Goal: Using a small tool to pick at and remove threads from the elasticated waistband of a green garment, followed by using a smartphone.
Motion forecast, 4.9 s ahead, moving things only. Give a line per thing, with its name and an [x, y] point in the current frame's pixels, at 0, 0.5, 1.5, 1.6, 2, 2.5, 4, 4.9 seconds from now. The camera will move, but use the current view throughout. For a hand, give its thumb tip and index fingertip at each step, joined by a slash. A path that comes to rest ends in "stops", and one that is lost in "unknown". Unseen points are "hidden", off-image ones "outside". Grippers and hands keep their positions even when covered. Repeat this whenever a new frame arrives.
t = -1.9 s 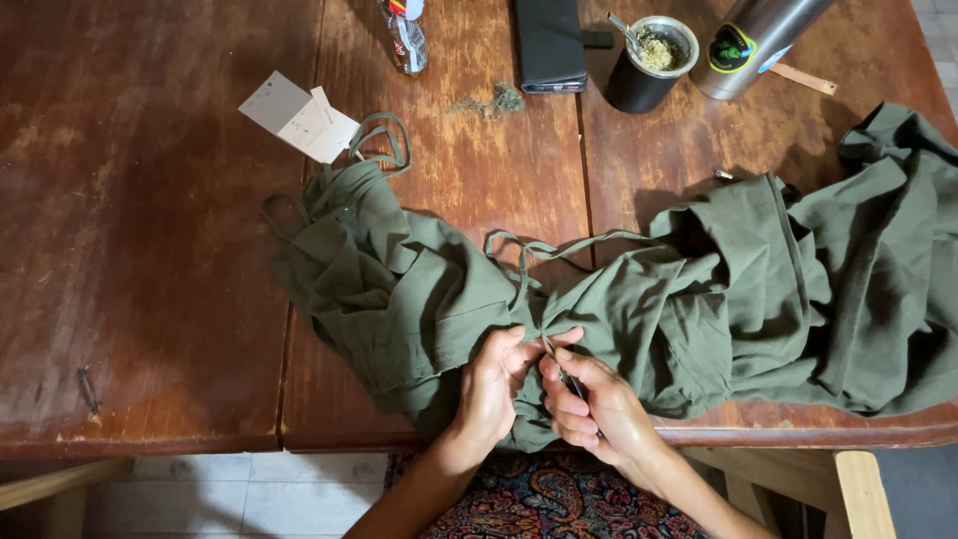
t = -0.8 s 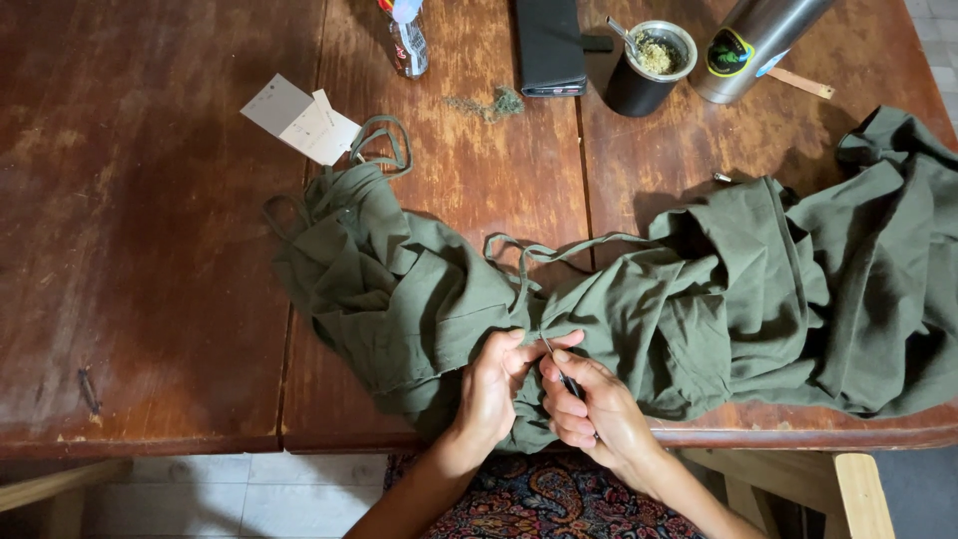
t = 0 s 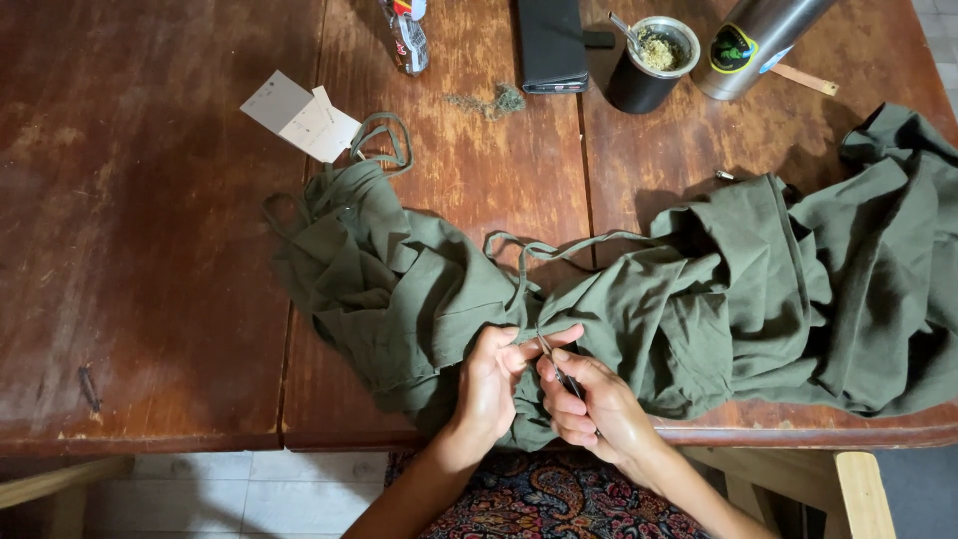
olive green garment: [629, 307] [629, 308] [629, 308] [629, 308] [629, 309] [629, 308] [629, 310] [631, 282]
metal thread snips: [564, 377] [564, 377] [564, 377] [564, 378] [564, 378] [564, 378] [573, 390] [633, 321]
left hand: [513, 333]/[572, 336] [513, 333]/[570, 337] [516, 336]/[571, 335] [517, 336]/[569, 341] [510, 336]/[568, 332] [513, 336]/[569, 331] [511, 334]/[569, 330] [509, 313]/[512, 328]
right hand: [555, 351]/[549, 379] [554, 350]/[551, 378] [553, 347]/[549, 374] [553, 347]/[550, 375] [553, 350]/[550, 378] [552, 347]/[549, 375] [565, 358]/[546, 376] [587, 332]/[598, 331]

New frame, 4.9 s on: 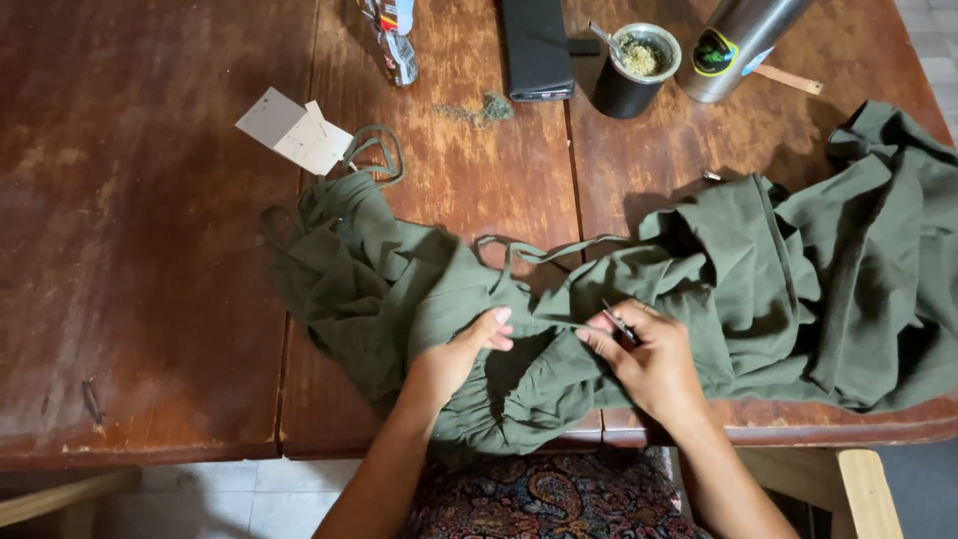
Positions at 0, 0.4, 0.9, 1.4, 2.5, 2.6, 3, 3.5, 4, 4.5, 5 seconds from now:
olive green garment: [621, 287] [586, 298] stops
metal thread snips: [621, 326] [612, 352] [595, 321] stops
smartphone in black flip case: [536, 46] [536, 46] [536, 46] [541, 43] [527, 59] [523, 62] [510, 61] [499, 65] [506, 55] [503, 56] [511, 55]
left hand: [499, 321]/[504, 335] [493, 353]/[509, 345] [519, 241]/[528, 249] [500, 135]/[473, 127] [490, 56]/[478, 56] [487, 56]/[477, 54] [480, 93]/[464, 62] [480, 68]/[487, 68] [467, 35]/[489, 44] [487, 25]/[479, 47] [504, 9]/[492, 45]
right hand: [576, 338]/[587, 337] [577, 388]/[590, 355] [579, 291]/[586, 259] [524, 93]/[573, 54] [562, 88]/[578, 62] [562, 87]/[574, 67] [563, 73]/[559, 59] [550, 67]/[544, 56] [564, 64]/[563, 53] [551, 62]/[539, 61] [527, 131]/[535, 81]

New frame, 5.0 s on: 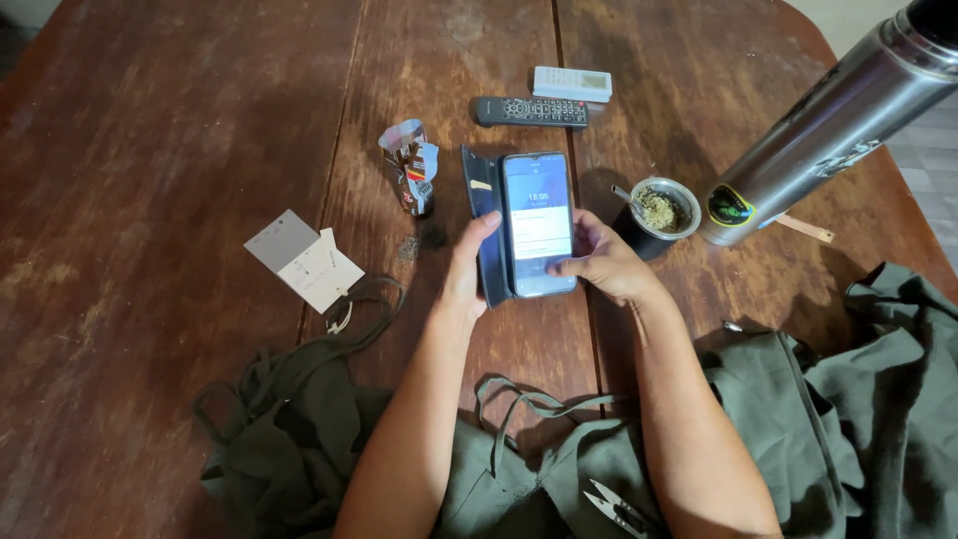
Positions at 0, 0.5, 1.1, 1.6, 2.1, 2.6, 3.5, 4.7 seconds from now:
left hand: [531, 194]/[510, 198] [514, 212]/[499, 199] [512, 208]/[501, 192] [514, 217]/[510, 192] [504, 210]/[496, 199] [498, 206]/[494, 204] [505, 201]/[496, 205] [504, 200]/[505, 211]
right hand: [541, 274]/[549, 222] [561, 213]/[547, 216] [548, 222]/[546, 225] [523, 232]/[543, 226] [546, 266]/[539, 223] [559, 262]/[546, 221] [563, 236]/[550, 219] [558, 234]/[544, 217]

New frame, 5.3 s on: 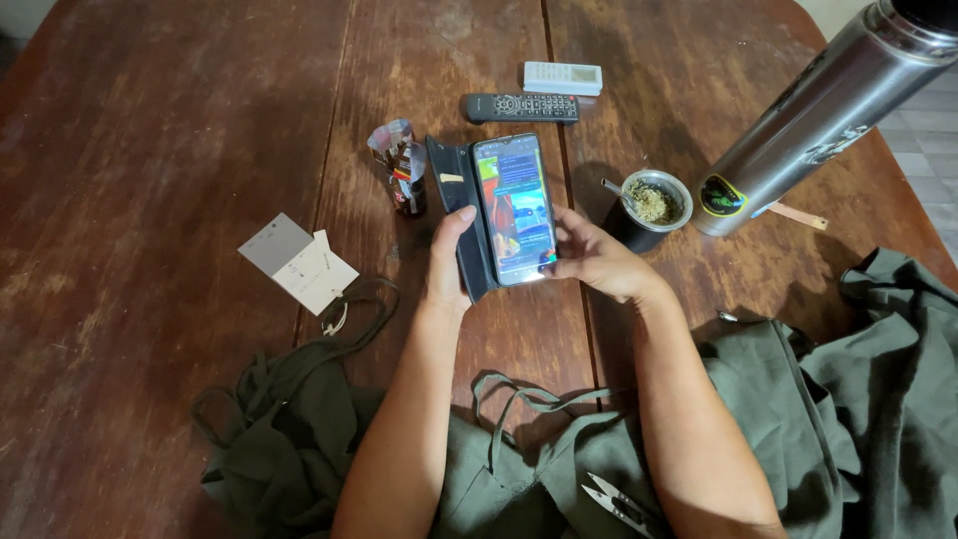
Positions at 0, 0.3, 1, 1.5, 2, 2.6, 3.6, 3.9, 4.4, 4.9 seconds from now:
smartphone in black flip case: [509, 210] [509, 210] [518, 216] [537, 230] [536, 229] [527, 223] [511, 211] [525, 220] [540, 225] [542, 228]
left hand: [486, 197]/[485, 208] [488, 196]/[488, 200] [498, 207]/[487, 206] [536, 222]/[517, 198] [520, 221]/[513, 197] [501, 209]/[508, 197] [472, 202]/[502, 186] [494, 216]/[489, 196] [525, 231]/[514, 199] [522, 236]/[519, 199]
right hand: [540, 275]/[531, 204] [514, 282]/[530, 208] [546, 223]/[540, 211] [582, 187]/[565, 210] [586, 182]/[575, 218] [559, 208]/[549, 203] [541, 249]/[530, 192] [561, 199]/[553, 190] [593, 180]/[574, 203] [564, 177]/[567, 210]

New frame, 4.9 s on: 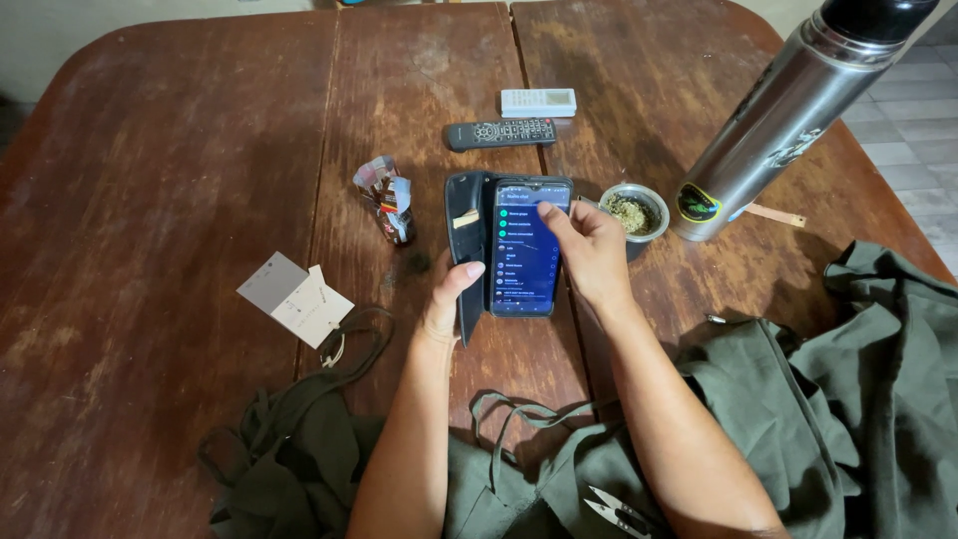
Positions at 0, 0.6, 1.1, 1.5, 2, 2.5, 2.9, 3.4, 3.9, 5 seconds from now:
smartphone in black flip case: [519, 247] [509, 240] [478, 225] stops
left hand: [500, 256]/[497, 222] [484, 246]/[485, 218] [457, 224]/[458, 216] [457, 226]/[455, 221] [460, 232]/[458, 219] [458, 232]/[450, 215] stops
right hand: [536, 198]/[542, 229] [531, 214]/[536, 220] [509, 278]/[509, 234] [506, 281]/[513, 231] [492, 276]/[512, 241] [491, 260]/[515, 238] [506, 251]/[511, 238] [513, 259]/[510, 244] [516, 263]/[510, 247] [525, 266]/[517, 247]

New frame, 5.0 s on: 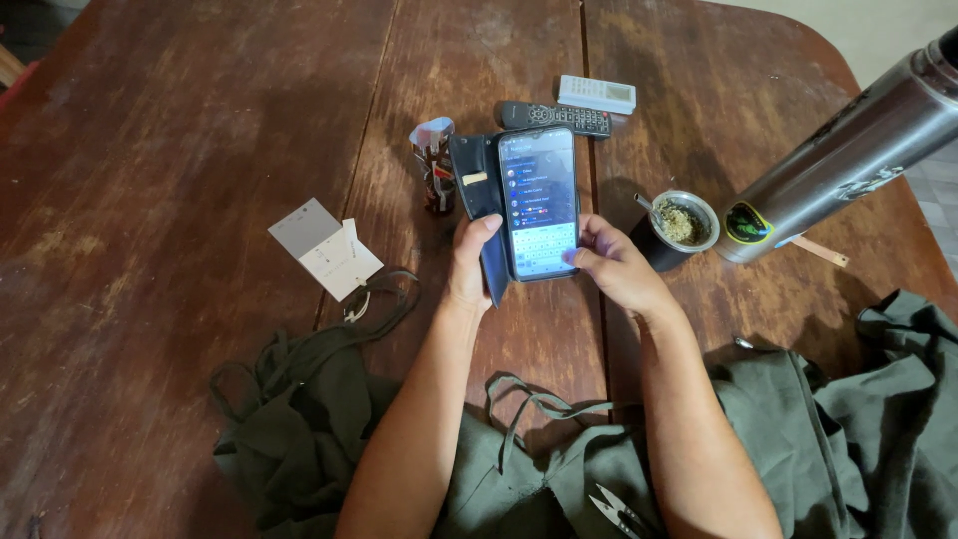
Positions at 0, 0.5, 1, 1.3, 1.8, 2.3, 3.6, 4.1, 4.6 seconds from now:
right hand: [567, 254]/[561, 233] [564, 256]/[560, 234] [564, 257]/[558, 234] [562, 257]/[557, 234] [563, 259]/[557, 236] [564, 259]/[558, 236] [573, 265]/[557, 241] [567, 253]/[560, 240] [564, 240]/[570, 251]

